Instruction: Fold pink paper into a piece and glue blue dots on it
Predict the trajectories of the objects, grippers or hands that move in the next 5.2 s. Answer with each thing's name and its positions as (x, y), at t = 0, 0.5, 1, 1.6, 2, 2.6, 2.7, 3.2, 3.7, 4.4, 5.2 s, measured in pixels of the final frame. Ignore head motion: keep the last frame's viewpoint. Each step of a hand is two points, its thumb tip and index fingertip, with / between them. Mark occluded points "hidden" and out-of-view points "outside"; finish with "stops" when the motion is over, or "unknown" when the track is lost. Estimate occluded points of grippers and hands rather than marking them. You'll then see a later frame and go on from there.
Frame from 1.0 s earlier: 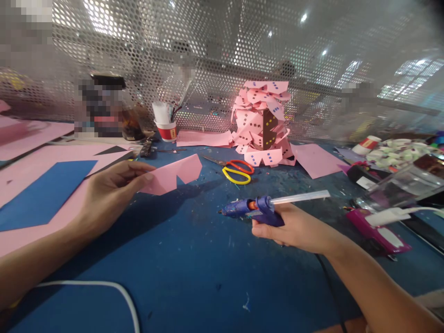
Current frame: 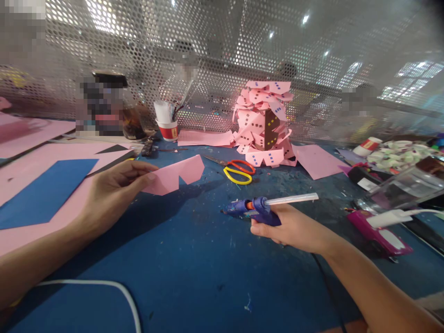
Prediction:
notched pink paper piece: (175, 175) (175, 175) (183, 182) (195, 200) (196, 202) (197, 203) (197, 203) (197, 203) (192, 197) stops
blue hot glue gun: (253, 208) (253, 207) (259, 196) (259, 202) (255, 204) (251, 210) (252, 209) (249, 212) (250, 211) (246, 214) (245, 214)
left hand: (158, 175)/(158, 169) (158, 176)/(159, 170) (165, 180)/(165, 176) (178, 197)/(179, 194) (180, 200)/(181, 196) (180, 199)/(181, 196) (179, 199)/(181, 196) (179, 200)/(180, 197) (175, 194)/(175, 191) stops
right hand: (253, 228)/(257, 229) (252, 225)/(258, 228) (254, 216)/(260, 222) (252, 221)/(254, 227) (250, 224)/(249, 222) (248, 227)/(252, 226) (248, 225)/(253, 225) (247, 229)/(250, 226) (246, 227)/(252, 225) (243, 230)/(252, 229) (242, 229)/(254, 231)

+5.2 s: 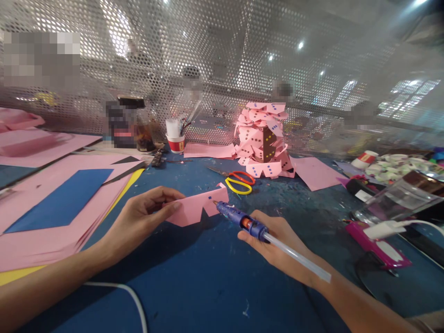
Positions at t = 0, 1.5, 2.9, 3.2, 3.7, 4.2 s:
notched pink paper piece: (198, 206) (197, 206) (175, 179) (173, 178) hidden hidden
blue hot glue gun: (244, 221) (244, 222) (257, 221) (255, 233) (251, 236) (254, 229)
left hand: (182, 204)/(183, 200) (182, 204)/(182, 201) (161, 182)/(161, 178) (159, 180)/(158, 176) unknown
right hand: (242, 235)/(253, 237) (244, 236)/(255, 238) (255, 242)/(259, 247) (257, 251)/(261, 252) (255, 252)/(261, 254) (254, 246)/(259, 249)

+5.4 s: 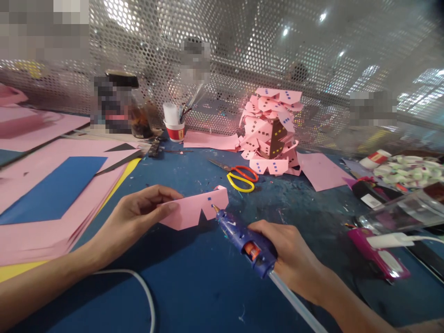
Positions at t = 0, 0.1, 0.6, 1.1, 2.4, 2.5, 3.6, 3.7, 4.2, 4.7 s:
right hand: (253, 249)/(248, 241) (253, 250)/(248, 240) (254, 249)/(247, 239) (255, 249)/(247, 239) (254, 247)/(248, 240) (255, 247)/(250, 241) (255, 249)/(253, 244) (255, 249)/(253, 245) (255, 248)/(254, 245) (254, 247)/(257, 247)

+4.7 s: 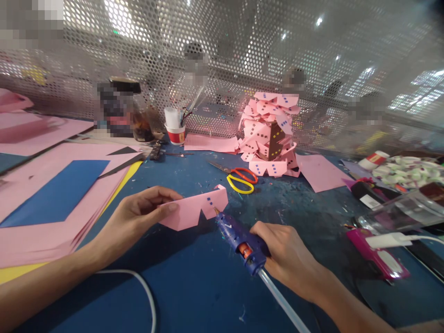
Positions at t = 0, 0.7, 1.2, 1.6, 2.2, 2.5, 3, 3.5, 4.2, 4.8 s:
notched pink paper piece: (195, 208) (193, 204) (183, 188) (181, 186) (167, 175) (166, 175) (164, 174) stops
blue hot glue gun: (241, 242) (253, 230) (262, 213) (259, 210) (235, 179) (234, 187) (237, 183) (233, 180) (230, 179) (228, 179)
left hand: (179, 205)/(180, 202) (177, 200)/(179, 198) (167, 187)/(168, 185) (165, 186)/(166, 183) (151, 176)/(151, 172) (151, 177)/(152, 172) (148, 175)/(148, 172) (143, 172)/(144, 168) stops
right hand: (254, 247)/(256, 247) (252, 242)/(250, 233) (254, 230)/(251, 226) (250, 230)/(246, 229) (230, 195)/(229, 201) (228, 202)/(228, 208) (230, 197)/(230, 203) (226, 192)/(228, 198) (224, 191)/(227, 197) (222, 190)/(226, 196)

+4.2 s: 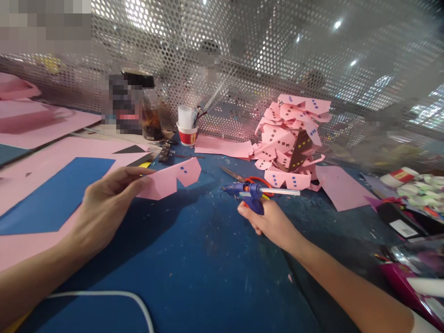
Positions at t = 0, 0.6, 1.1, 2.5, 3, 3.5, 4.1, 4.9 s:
notched pink paper piece: (171, 179) (173, 179) (173, 180) (174, 180) (179, 186) (184, 193) stops
blue hot glue gun: (247, 192) (245, 192) (244, 192) (251, 188) (246, 197) (244, 211) (242, 212) (241, 215)
left hand: (151, 179)/(154, 174) (152, 180)/(154, 174) (153, 179)/(154, 174) (153, 181)/(157, 176) (159, 185)/(163, 181) (163, 190)/(167, 186) (164, 191)/(167, 189) (165, 191)/(169, 189)
right hand: (240, 206)/(243, 212) (239, 205)/(241, 211) (237, 206)/(240, 210) (247, 203)/(242, 210) (239, 217)/(236, 221) (235, 226)/(232, 224) (237, 224)/(234, 223) (234, 227)/(232, 224)

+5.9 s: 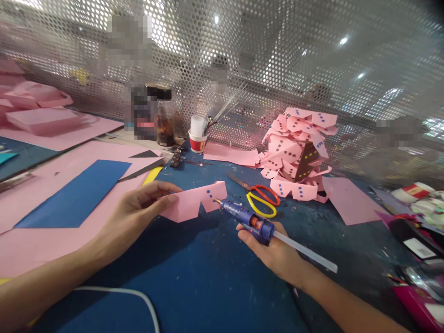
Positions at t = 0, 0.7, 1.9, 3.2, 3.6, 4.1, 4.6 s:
notched pink paper piece: (196, 201) (195, 200) (196, 201) (198, 204) (200, 207) (212, 227) (218, 222)
blue hot glue gun: (250, 220) (250, 220) (250, 222) (248, 222) (260, 210) (262, 201) (269, 200)
left hand: (176, 196)/(179, 194) (177, 196)/(179, 194) (178, 195)/(180, 194) (181, 199)/(183, 197) (182, 201)/(185, 200) (195, 220)/(197, 218) (189, 215)/(194, 213)
right hand: (243, 233)/(240, 230) (243, 233)/(240, 231) (242, 235)/(239, 232) (242, 235)/(238, 232) (249, 225)/(244, 220) (245, 219)/(245, 215) (251, 213)/(250, 211)

